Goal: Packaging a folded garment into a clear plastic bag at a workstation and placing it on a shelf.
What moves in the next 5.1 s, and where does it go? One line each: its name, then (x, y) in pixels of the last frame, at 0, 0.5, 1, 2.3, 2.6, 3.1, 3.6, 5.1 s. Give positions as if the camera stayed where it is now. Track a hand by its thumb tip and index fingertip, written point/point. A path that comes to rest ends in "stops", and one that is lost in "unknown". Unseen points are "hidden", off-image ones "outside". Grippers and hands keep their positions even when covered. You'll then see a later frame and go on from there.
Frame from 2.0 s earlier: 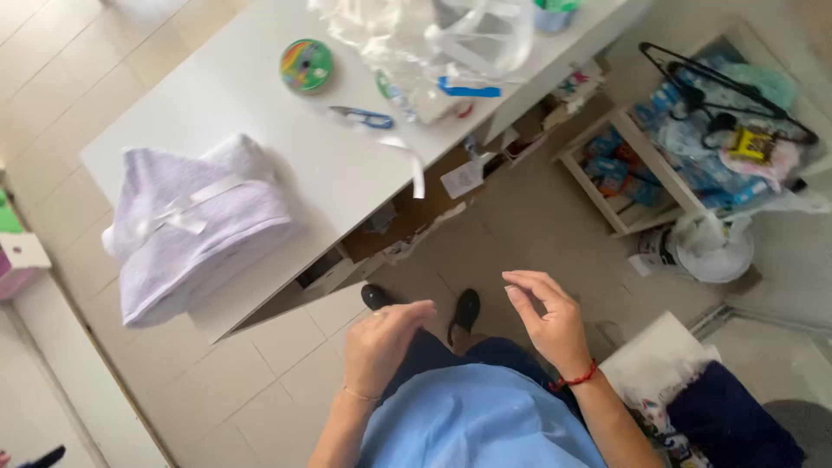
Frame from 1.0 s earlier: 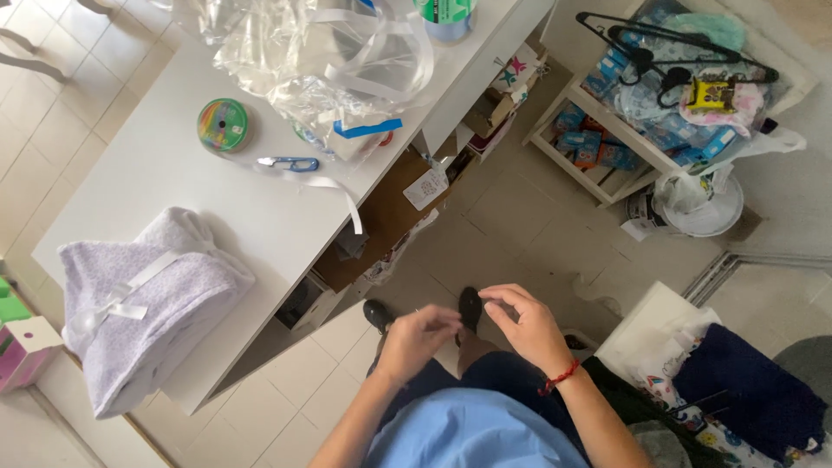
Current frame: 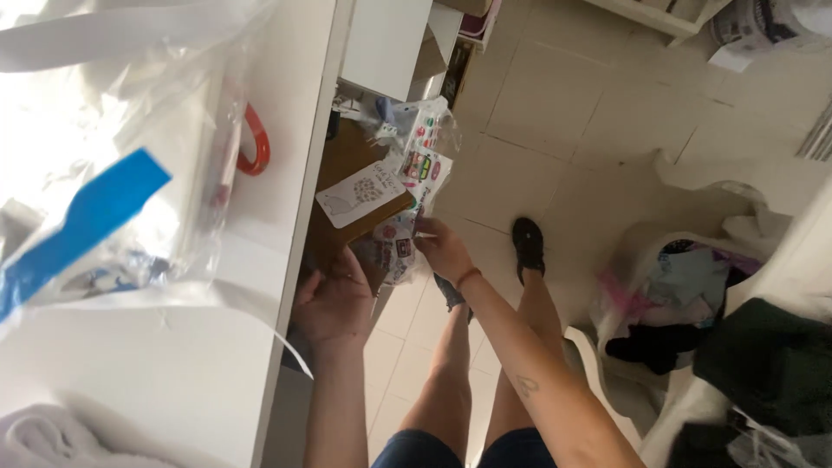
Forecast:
pack of clear plastic bags: (410, 195) (416, 177) (441, 166) outside outside outside outside hidden
brown cardboard box with white label: (348, 202) (363, 195) (371, 187) (381, 224) stops
left hand: (315, 271)/(314, 252) (339, 258)/(345, 253) (351, 246)/(353, 242) (698, 464)/outside outside outside outside outside
right hand: (415, 238)/(415, 221) (402, 212)/(401, 195) (419, 213)/(431, 200) outside outside outside outside unknown

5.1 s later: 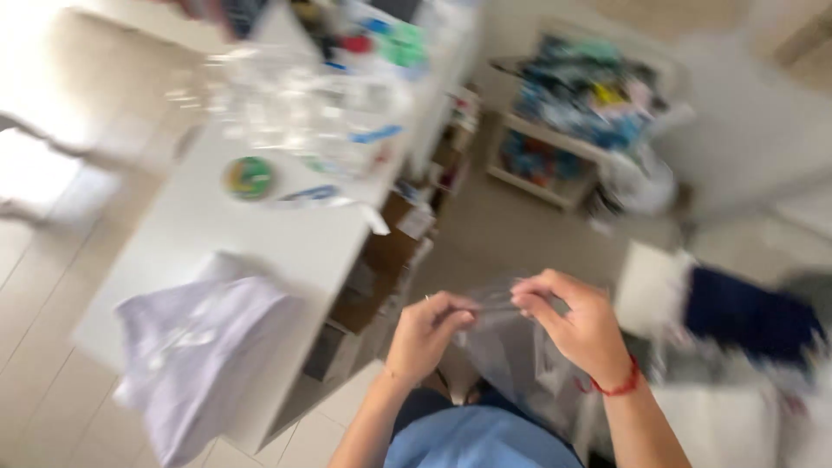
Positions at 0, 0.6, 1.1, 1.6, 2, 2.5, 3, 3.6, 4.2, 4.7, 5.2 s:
folded lavender towel with white ribbon: (202, 358) (202, 358) (202, 358) (204, 357) (245, 248) (267, 245) (282, 244) (270, 259) (241, 284) (215, 303) (210, 311)
clear plastic bag: (520, 351) (242, 332) outside outside outside (165, 406) (171, 389) (166, 372) (105, 347) (71, 342) (104, 324)
left hand: (478, 314)/(476, 307) (221, 362)/(199, 370) outside unknown
right hand: (510, 301)/(511, 296) (195, 277)/(205, 275) (17, 298)/(2, 282) (153, 342)/(178, 340) (254, 232)/(243, 236) (288, 227)/(268, 227) (298, 217)/(288, 223) (297, 227)/(275, 229) (269, 268)/(257, 245) (259, 280)/(247, 263) (249, 285)/(249, 268)

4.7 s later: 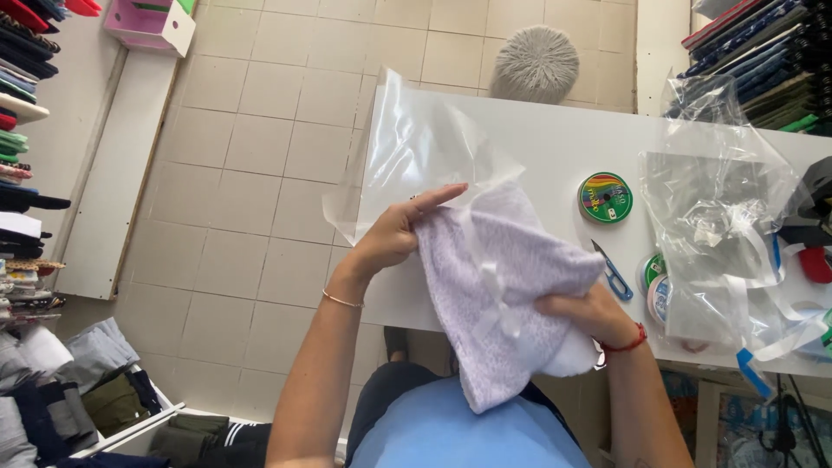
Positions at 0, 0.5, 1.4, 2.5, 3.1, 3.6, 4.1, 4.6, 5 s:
folded lavender towel with white ribbon: (504, 289) (496, 288) (465, 280) hidden hidden (505, 242) (505, 242) (505, 242) (494, 249)
clear plastic bag: (422, 162) (432, 162) (415, 140) hidden hidden (473, 169) (477, 172) (505, 169) (513, 163)
left hand: (412, 250)/(463, 188) (407, 240)/(455, 191) (406, 224)/(456, 184) unknown
right hand: (529, 307)/(529, 267) (516, 292)/(516, 260) (505, 193)/(508, 179) unknown

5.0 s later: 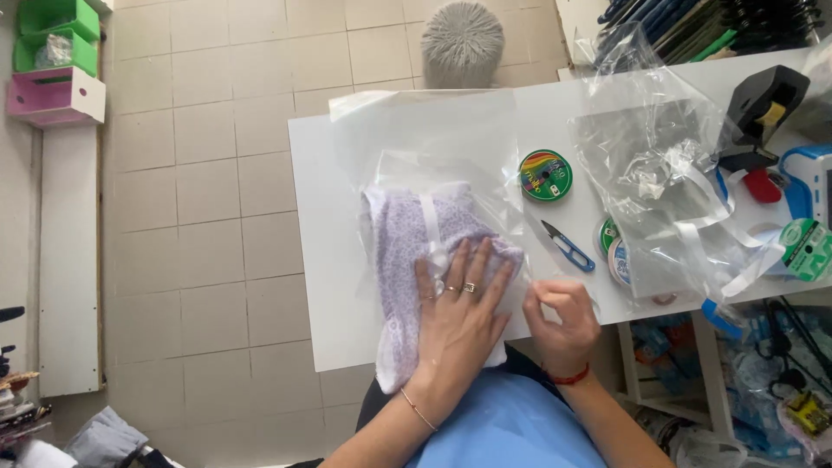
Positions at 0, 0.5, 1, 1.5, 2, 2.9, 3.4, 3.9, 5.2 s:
folded lavender towel with white ribbon: (435, 279) (404, 287) (404, 287) (404, 287) (404, 287) (390, 280) (340, 283) (309, 279) (331, 273)
clear plastic bag: (435, 182) (434, 189) (412, 244) (397, 292) (396, 277) (389, 292) (341, 305) (336, 280) (359, 281)
left hand: (506, 315)/(513, 257) (354, 302)/(338, 262) (357, 389)/(355, 406) (341, 442)/(337, 460) (384, 374)/(367, 371) (432, 386)/(435, 395) (463, 392)/(452, 382) (467, 462)/(458, 360) (286, 202)/(264, 204)
right hand: (530, 286)/(535, 298) (505, 292)/(525, 288) (518, 361)/(532, 371) (529, 389)/(542, 399) (431, 441)/(403, 419) (403, 292)/(409, 246) (327, 325)/(303, 277) (318, 320)/(282, 280) (426, 286)/(430, 251)

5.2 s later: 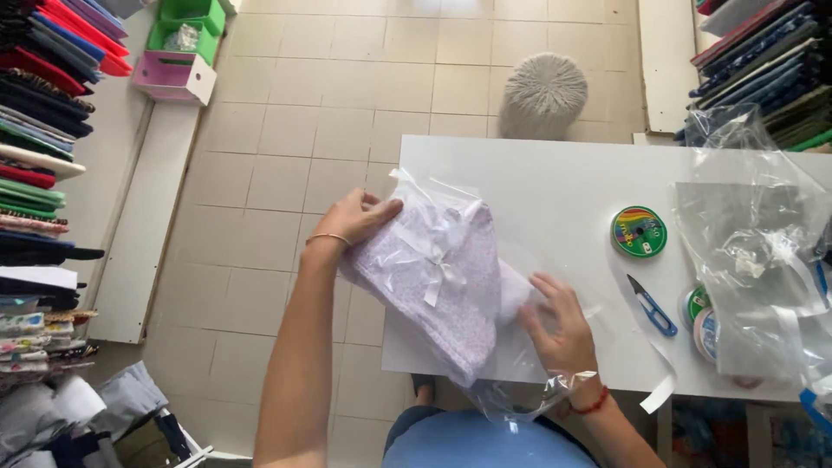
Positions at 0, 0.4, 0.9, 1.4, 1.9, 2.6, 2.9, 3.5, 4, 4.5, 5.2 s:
folded lavender towel with white ribbon: (435, 279) (454, 279) (532, 280) (544, 246) (544, 229) (552, 248) stops
clear plastic bag: (462, 292) (475, 295) (537, 291) (524, 262) (531, 250) (525, 254) (521, 255) (524, 261) (523, 259) (525, 265) (528, 264)
left hand: (406, 207)/(375, 204) (402, 245)/(392, 257) (425, 253)/(439, 191) (554, 370)/(541, 328) (477, 359)/(498, 334) (464, 420)/(478, 349) (465, 376)/(489, 357) (447, 383)/(458, 384) (458, 392)/(462, 390) (484, 418)/(479, 408) (485, 376)/(505, 361)
right hand: (520, 311)/(530, 280) (511, 321)/(527, 287) (574, 345)/(596, 344) (553, 320)/(553, 313) (586, 287)/(595, 282) (622, 426)/(632, 415) (605, 376)/(580, 357) (633, 395)/(624, 397) (573, 384)/(585, 385) (609, 399)/(612, 394) (594, 400)/(585, 390)

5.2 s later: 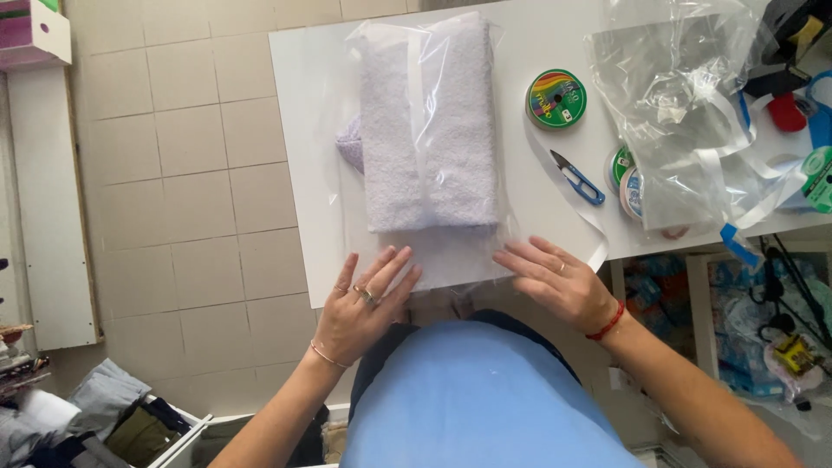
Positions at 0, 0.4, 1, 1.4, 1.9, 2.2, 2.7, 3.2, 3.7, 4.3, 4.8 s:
clear plastic bag: (422, 156) (421, 152) (417, 135) (418, 134) (423, 133) (428, 155) (430, 161) (424, 133) (424, 148) (429, 145) (437, 145)
left hand: (405, 289)/(421, 269) (382, 278)/(388, 268) (333, 195)/(332, 195) (501, 218)/(497, 207) (286, 242)/(245, 230) (378, 310)/(335, 230) (340, 292)/(339, 291) (317, 255)/(338, 253) (315, 198)/(334, 217) (464, 213)/(448, 164) (464, 186)/(453, 187)
right hand: (514, 286)/(506, 278) (516, 250)/(518, 254) (526, 194)/(517, 198) (521, 191)/(513, 196) (530, 229)/(534, 208) (519, 266)/(530, 251) (541, 264)/(537, 259) (556, 218)/(534, 228) (552, 189)/(537, 197) (538, 190)/(524, 194) (536, 212)/(537, 186)

